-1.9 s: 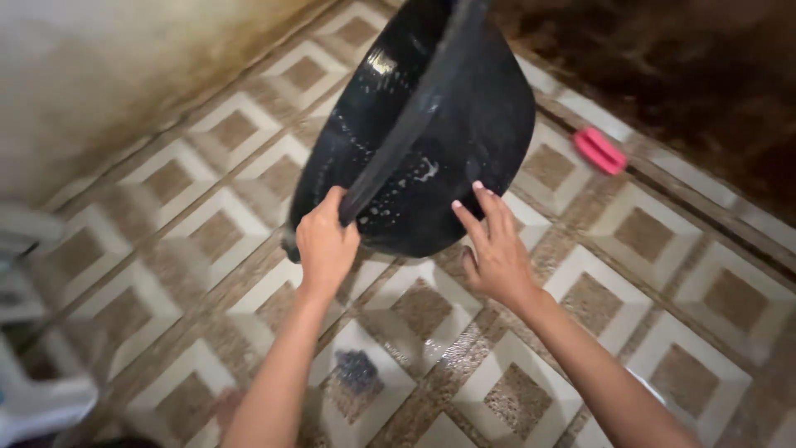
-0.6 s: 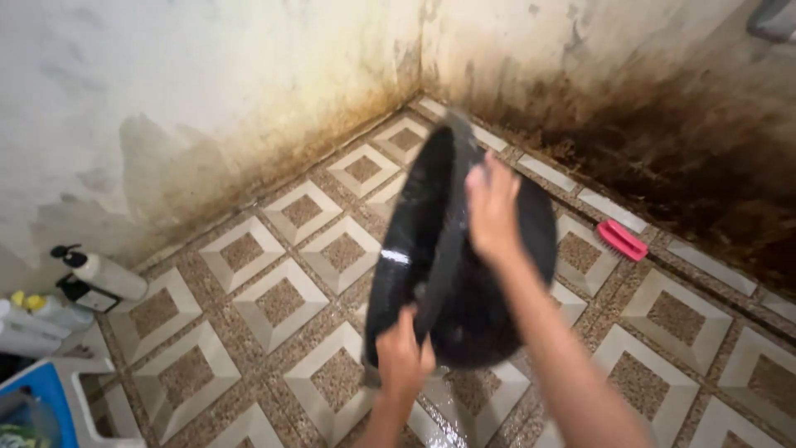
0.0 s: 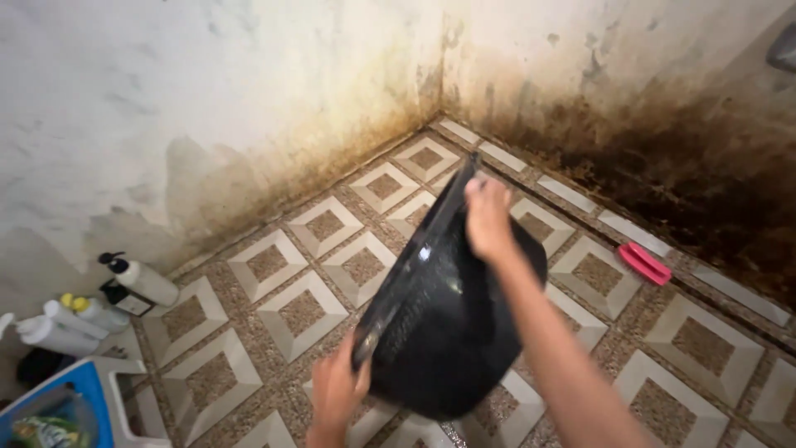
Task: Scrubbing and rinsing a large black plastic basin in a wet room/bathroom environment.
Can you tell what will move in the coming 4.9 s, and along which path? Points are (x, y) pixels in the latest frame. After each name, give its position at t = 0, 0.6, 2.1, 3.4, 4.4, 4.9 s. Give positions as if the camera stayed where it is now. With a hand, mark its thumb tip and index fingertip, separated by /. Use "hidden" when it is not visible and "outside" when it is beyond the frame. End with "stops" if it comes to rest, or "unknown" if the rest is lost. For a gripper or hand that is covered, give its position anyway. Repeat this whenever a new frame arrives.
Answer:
large black plastic basin: (448, 299) (460, 250) (490, 278) (442, 315) (469, 313) (506, 304)
steel wool scrubber: hidden (425, 263) hidden (429, 229) hidden hidden
left hand: (366, 349)/(359, 322) (387, 267)/(381, 255) (378, 258)/(373, 249) (380, 240)/(370, 237) (375, 256)/(362, 244) (402, 297)/(407, 278)
right hand: (468, 193)/(468, 204) (421, 291)/(426, 272) (448, 229)/(454, 218) (432, 239)/(437, 225) (515, 198)/(521, 189) (553, 197)/(549, 181)

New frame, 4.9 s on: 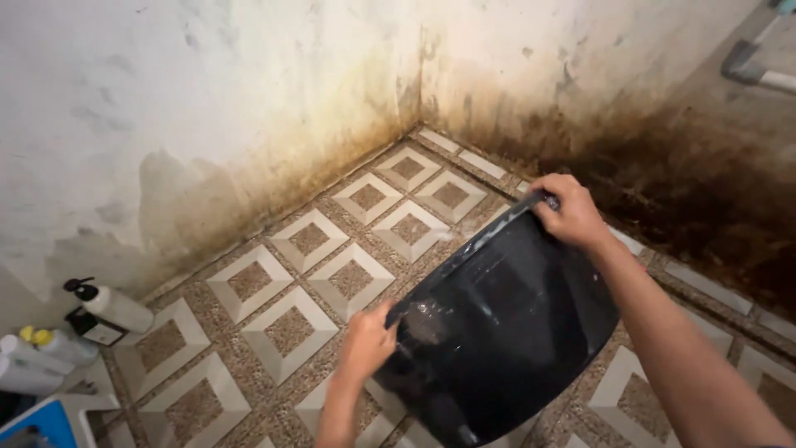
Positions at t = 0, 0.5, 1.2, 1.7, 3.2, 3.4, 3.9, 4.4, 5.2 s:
large black plastic basin: (500, 317) (524, 307) (495, 284) (480, 270) (438, 277) (443, 276) (435, 316) (445, 294) (424, 288)
steel wool scrubber: hidden hidden hidden (486, 170) hidden (402, 296) (397, 241) (459, 236) (463, 214)
left hand: (397, 320)/(400, 300) (424, 309)/(426, 288) (404, 290)/(402, 285) (378, 285)/(372, 277) (343, 289)/(340, 277) (343, 295)/(335, 286) (314, 347)/(302, 355) (330, 310)/(329, 309) (321, 319)/(314, 339)
right hand: (534, 206)/(528, 190) (445, 288)/(454, 258) (471, 216)/(475, 198) (474, 203)/(478, 180) (482, 209)/(486, 210) (409, 315)/(411, 303) (409, 276)/(400, 258) (458, 268)/(452, 250) (467, 236)/(468, 240)

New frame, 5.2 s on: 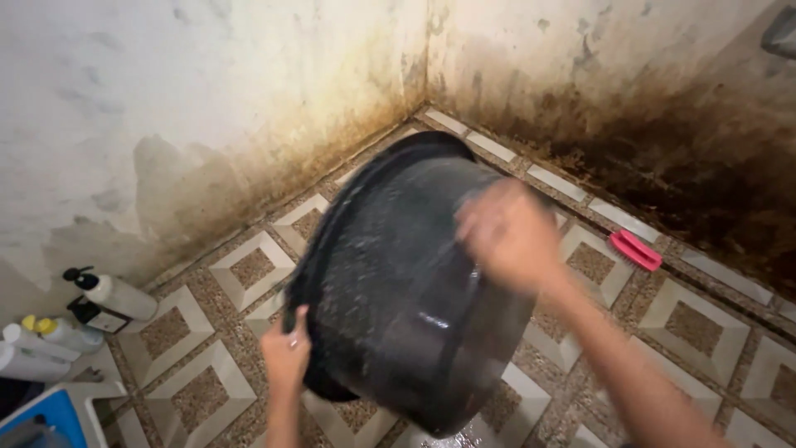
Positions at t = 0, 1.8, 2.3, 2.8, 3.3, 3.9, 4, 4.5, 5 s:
large black plastic basin: (417, 280) (453, 324) (472, 336) (464, 348) (448, 346) (438, 323) (447, 333) (527, 263) (789, 354)
steel wool scrubber: (468, 208) hidden hidden hidden hidden (575, 335) (609, 364) (504, 426) (504, 426)
left hand: (306, 308)/(298, 328) (345, 403)/(336, 424) (349, 418)/(349, 445) (343, 418)/(342, 447) (338, 407)/(332, 427) (322, 381)/(319, 417) (321, 378)/(315, 417) (491, 310)/(480, 303) (749, 337)/(733, 312)
right hand: (471, 233)/(470, 235) (407, 338)/(418, 339) (356, 332)/(360, 329) (449, 261)/(451, 259) (458, 322)/(464, 315) (557, 345)/(560, 338) (595, 363)/(599, 360) outside outside

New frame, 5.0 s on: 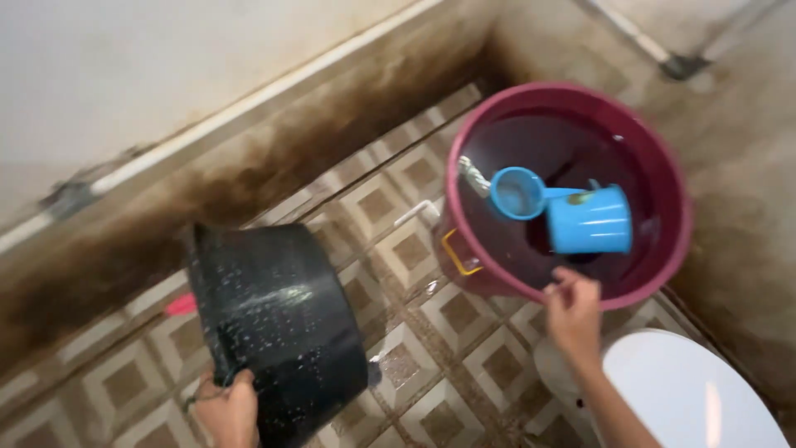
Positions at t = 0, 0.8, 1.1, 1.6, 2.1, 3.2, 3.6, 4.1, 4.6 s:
large black plastic basin: (276, 330) (367, 283) (355, 288) (368, 288) (340, 305) (377, 297) (373, 298) (365, 313) (381, 304)
large blue water dipper with sticker: (588, 220) (519, 247) (581, 232) (534, 228) (370, 158) (550, 252) (551, 192) (432, 167) (347, 213)
left hand: (245, 372)/(227, 361) (330, 299)/(314, 281) (337, 311)/(317, 285) (326, 300)/(308, 270) (298, 289)/(285, 258) (365, 250)/(348, 249) (376, 256)/(374, 236) (373, 258)/(368, 240) (382, 235)/(375, 223)
right hand: (550, 288)/(558, 275) (556, 279)/(559, 264) (596, 260)/(599, 271) (540, 258)/(536, 260) (366, 203)/(372, 197) (537, 280)/(551, 280) (523, 238)/(525, 248) (424, 214)/(438, 211) (374, 244)/(390, 230)

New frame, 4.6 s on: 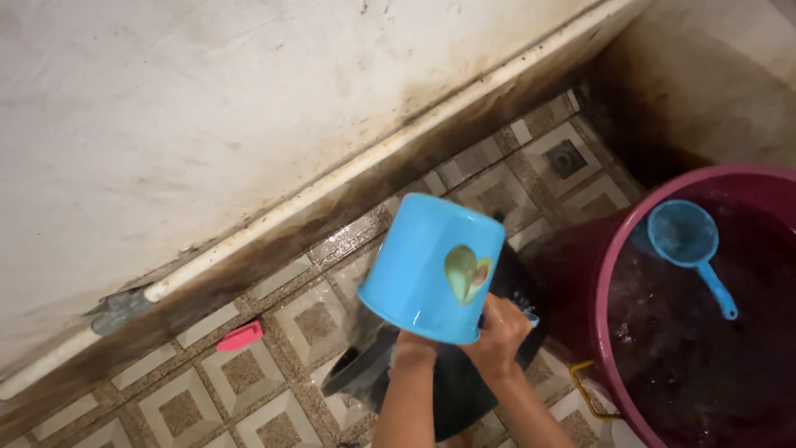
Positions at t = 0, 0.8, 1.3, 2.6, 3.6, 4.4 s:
large black plastic basin: (448, 355) (393, 372) (335, 350) (384, 333) (384, 317) (387, 321)
large blue water dipper with sticker: (433, 268) (643, 291) (519, 315) (606, 318) (421, 324) (604, 312)
left hand: (454, 277)/(446, 260) (400, 346)/(381, 324) (316, 330)/(278, 322) (299, 345)/(303, 349) (314, 342)/(274, 333) (345, 323)/(297, 320)
right hand: (455, 301)/(474, 287) (644, 318)/(644, 346) (500, 360)/(522, 350) (602, 355)/(620, 362) (411, 375)/(432, 373) (585, 348)/(612, 347)

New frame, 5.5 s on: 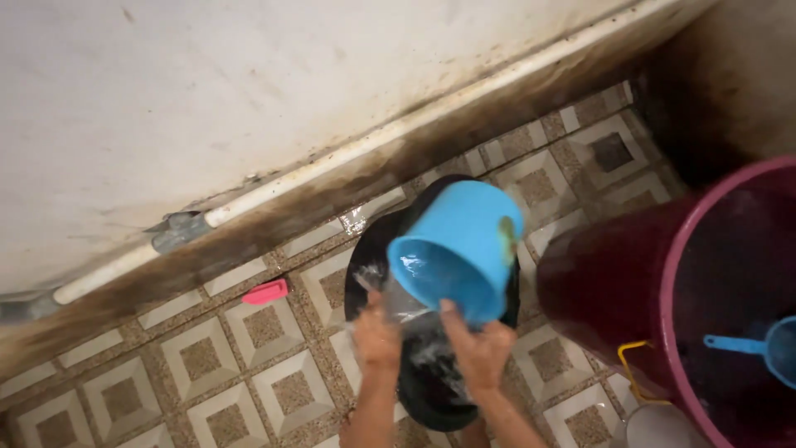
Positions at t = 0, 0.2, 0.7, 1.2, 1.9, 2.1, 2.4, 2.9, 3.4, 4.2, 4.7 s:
large black plastic basin: (433, 311) (440, 310) (431, 304) (426, 299) (442, 288) (438, 290) (421, 308) (378, 300) (422, 282) (434, 281) (409, 296)
large blue water dipper with sticker: (458, 249) (443, 254) (710, 282) (667, 277) (563, 288) (536, 249) (492, 225) (680, 269) (625, 286) (638, 237) (559, 211)
left hand: (388, 314)/(376, 292) (392, 307)/(380, 290) (362, 323)/(348, 273) (381, 289)/(373, 297) (485, 291)/(449, 252) (469, 290)/(446, 252) (432, 276)/(421, 254) (414, 305)/(398, 307) (504, 334)/(496, 315) (521, 304)/(516, 262) (499, 300)/(496, 275)
right hand: (447, 307)/(458, 309) (437, 311)/(464, 321) (607, 364)/(645, 361) (650, 311)/(643, 333) (528, 340)/(541, 327) (499, 298)/(514, 295) (480, 289)/(502, 282) (598, 316)/(625, 330) (603, 333)/(624, 328) (591, 291)/(610, 285) (528, 270)/(548, 276)

